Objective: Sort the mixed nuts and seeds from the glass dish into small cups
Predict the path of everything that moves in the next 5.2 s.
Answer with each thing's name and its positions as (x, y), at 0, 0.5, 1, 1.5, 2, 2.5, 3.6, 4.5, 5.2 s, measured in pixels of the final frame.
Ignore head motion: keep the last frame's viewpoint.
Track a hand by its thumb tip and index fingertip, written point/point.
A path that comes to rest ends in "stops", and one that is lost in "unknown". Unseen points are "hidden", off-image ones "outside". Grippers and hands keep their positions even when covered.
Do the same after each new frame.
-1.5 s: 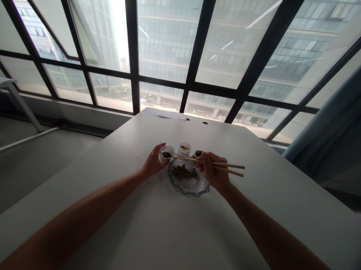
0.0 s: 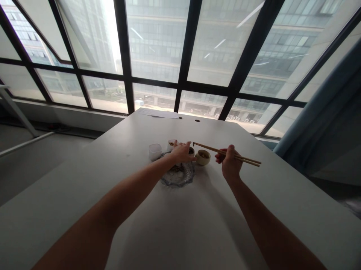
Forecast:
pair of wooden chopsticks: (227, 154) (225, 157) (229, 155) (209, 161) (207, 161) (212, 156) (177, 154) (202, 157) (218, 153)
left hand: (196, 159)/(191, 143) (194, 155)/(191, 137) (194, 157)/(189, 141) (172, 146)/(173, 142) (155, 153)/(148, 142) (154, 155)/(149, 141) (154, 156)/(150, 142) (151, 154)/(148, 142) (186, 157)/(185, 145)
right hand: (232, 142)/(221, 151) (225, 149)/(217, 155) (232, 143)/(220, 153) (200, 153)/(201, 165) (201, 153)/(200, 162) (216, 145)/(207, 154) (168, 149)/(171, 158) (200, 147)/(196, 158) (213, 146)/(210, 153)

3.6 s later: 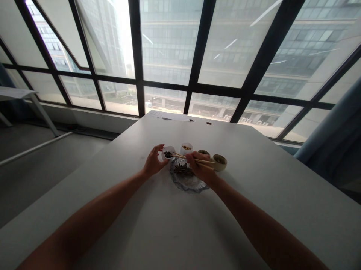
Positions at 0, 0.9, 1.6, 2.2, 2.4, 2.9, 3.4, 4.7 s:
pair of wooden chopsticks: (195, 160) (221, 164) (238, 159) (227, 168) (224, 169) (227, 167) (227, 167) (225, 169)
left hand: (168, 159)/(164, 145) (165, 157)/(162, 145) (200, 162)/(199, 149) (170, 157)/(170, 148) (170, 158)/(168, 147) (167, 156)/(160, 145) (168, 156)/(162, 147) (168, 157)/(164, 150)
right hand: (186, 154)/(188, 163) (220, 153)/(213, 164) (233, 152)/(229, 160) (217, 161)/(217, 171) (215, 161)/(215, 172) (220, 157)/(218, 167) (218, 161)/(217, 171) (215, 163)/(214, 172)

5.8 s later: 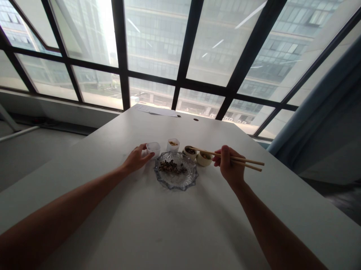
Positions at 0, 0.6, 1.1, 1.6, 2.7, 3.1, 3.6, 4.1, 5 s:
pair of wooden chopsticks: (226, 157) (208, 165) (210, 166) (208, 165) (206, 164) (209, 162) (205, 175) (182, 147) (196, 161)
right hand: (224, 146)/(215, 155) (199, 157)/(201, 170) (200, 158)/(201, 170) (199, 158)/(201, 171) (201, 155)/(198, 164) (206, 152)/(201, 162) (199, 167)/(194, 168) (174, 141)/(173, 149) (189, 154)/(188, 163)

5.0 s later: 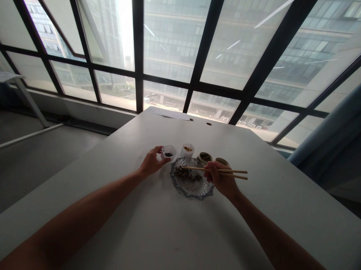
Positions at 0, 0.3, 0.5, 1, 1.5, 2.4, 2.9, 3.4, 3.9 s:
pair of wooden chopsticks: (215, 171) (211, 176) (220, 175) (225, 181) (222, 183) (226, 181) (226, 174) (229, 173) (232, 172)
translucent plastic cup of dark seeds: (168, 153) (168, 153) (169, 154) (171, 154) (173, 155) (172, 157) (172, 157) (174, 157) (185, 164)
scalloped glass dish: (192, 178) (192, 178) (192, 178) (192, 178) (192, 178) (192, 178) (192, 178) (192, 178) (204, 186)
left hand: (169, 158)/(164, 148) (169, 159)/(165, 149) (170, 159)/(165, 149) (170, 159)/(165, 149) (170, 159)/(164, 149) (169, 160)/(163, 151) (169, 160)/(163, 151) (169, 161)/(163, 150) (179, 169)/(172, 159)
right hand: (208, 163)/(205, 171) (203, 170)/(203, 180) (213, 166)/(207, 174) (224, 171)/(214, 178) (219, 174)/(212, 180) (225, 172)/(215, 178) (237, 166)/(225, 172) (240, 164)/(227, 172) (242, 163)/(226, 168)

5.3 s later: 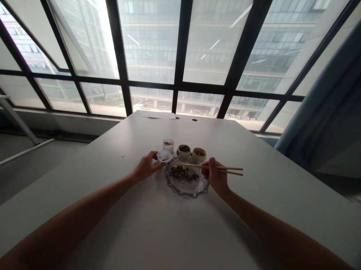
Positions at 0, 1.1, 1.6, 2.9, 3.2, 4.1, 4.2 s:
pair of wooden chopsticks: (209, 167) (212, 174) (212, 168) (204, 160) (203, 160) (200, 156) (198, 158)
translucent plastic cup of dark seeds: (164, 157) (159, 157) (159, 157) (156, 153) stops
scalloped glass dish: (187, 177) (184, 177) (178, 173) stops
left hand: (164, 164)/(160, 156) (165, 167)/(166, 155) (158, 157)/(157, 149) (158, 157)/(154, 147) stops
right hand: (212, 160)/(202, 169) (205, 164)/(202, 175) (214, 157)/(206, 167) (194, 154)/(197, 165) (192, 156)/(197, 167) (195, 147)/(195, 160) (191, 149)/(193, 161)

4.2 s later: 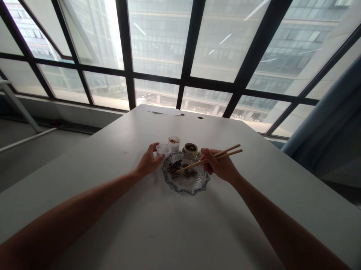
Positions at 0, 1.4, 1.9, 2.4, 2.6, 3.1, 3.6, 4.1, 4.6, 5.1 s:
pair of wooden chopsticks: (209, 159) (214, 162) (214, 161) (223, 154) (208, 166) (216, 158) (212, 160) (215, 158) (231, 154) (200, 173)
right hand: (203, 149)/(202, 161) (204, 156)/(205, 168) (205, 154)/(205, 165) (217, 144)/(212, 155) (197, 159)/(200, 171) (207, 150)/(207, 163) (200, 155)/(203, 165) (205, 151)/(205, 160) (221, 145)/(217, 153) (191, 173)/(188, 169)

